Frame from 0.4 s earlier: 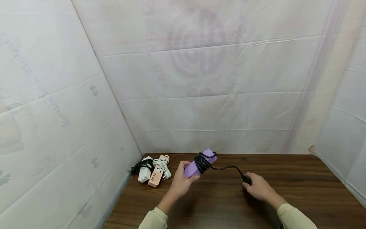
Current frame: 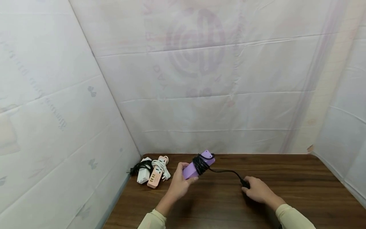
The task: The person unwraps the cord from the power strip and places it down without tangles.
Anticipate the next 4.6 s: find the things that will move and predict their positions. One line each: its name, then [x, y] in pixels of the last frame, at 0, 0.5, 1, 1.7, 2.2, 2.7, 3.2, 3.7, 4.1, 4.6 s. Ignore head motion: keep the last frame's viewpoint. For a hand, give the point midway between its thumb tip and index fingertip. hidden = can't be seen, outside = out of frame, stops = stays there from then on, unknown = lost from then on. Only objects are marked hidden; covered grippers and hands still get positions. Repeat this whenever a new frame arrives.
right hand: [238, 186] [237, 188] [239, 187] [233, 182] [216, 181] [218, 184] [218, 181] [219, 177] [222, 173] [228, 171]

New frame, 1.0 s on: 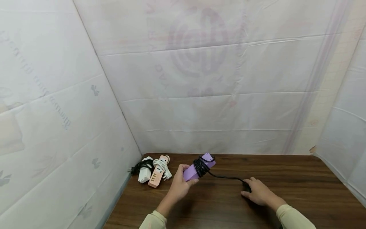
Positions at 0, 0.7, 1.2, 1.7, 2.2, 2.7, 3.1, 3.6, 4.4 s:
right hand: [238, 188] [232, 183] [216, 182] [218, 185] [218, 182] [219, 178] [222, 174] [228, 173] [241, 174]

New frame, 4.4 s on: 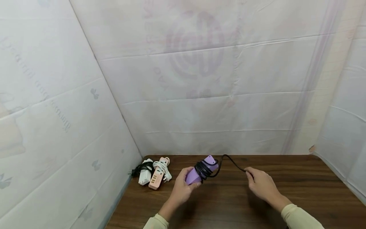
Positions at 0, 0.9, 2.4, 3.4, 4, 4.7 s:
purple power strip with black cord: [202, 170] [202, 170] [207, 172] [208, 172] [210, 174] [209, 175]
left hand: [193, 177] [194, 177] [199, 178] [199, 177] [201, 180] [200, 181]
right hand: [241, 174] [237, 183] [222, 177] [214, 179] [221, 178] [221, 179]

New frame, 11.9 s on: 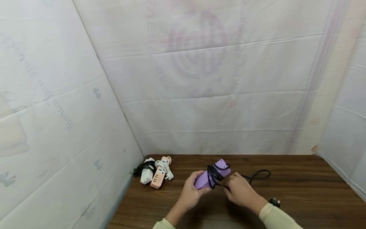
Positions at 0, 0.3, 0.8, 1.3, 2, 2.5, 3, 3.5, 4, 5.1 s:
purple power strip with black cord: [212, 175] [212, 176] [213, 178] [214, 179] [210, 181] [210, 179] [210, 176] [207, 176] [202, 176] [202, 175]
left hand: [204, 181] [204, 182] [205, 185] [205, 186] [202, 187] [202, 185] [202, 183] [199, 183] [195, 183] [195, 181]
right hand: [217, 189] [222, 184] [227, 173] [228, 171] [226, 175] [230, 177] [234, 179] [233, 183] stops

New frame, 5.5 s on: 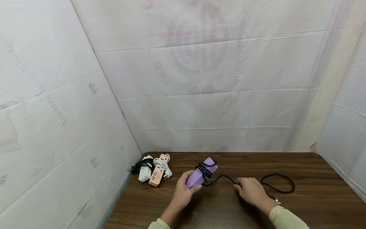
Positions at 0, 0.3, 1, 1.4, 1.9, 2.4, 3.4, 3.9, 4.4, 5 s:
purple power strip with black cord: [202, 173] [205, 173] [209, 174] [210, 172] [210, 174] [208, 175] [205, 175] [208, 176] [206, 176] [204, 177]
left hand: [194, 180] [196, 179] [201, 179] [203, 178] [202, 180] [200, 181] [198, 181] [200, 182] [199, 182] [196, 182]
right hand: [232, 189] [232, 192] [224, 190] [215, 189] [209, 194] [210, 191] [215, 184] [219, 182] [221, 177] [224, 176]

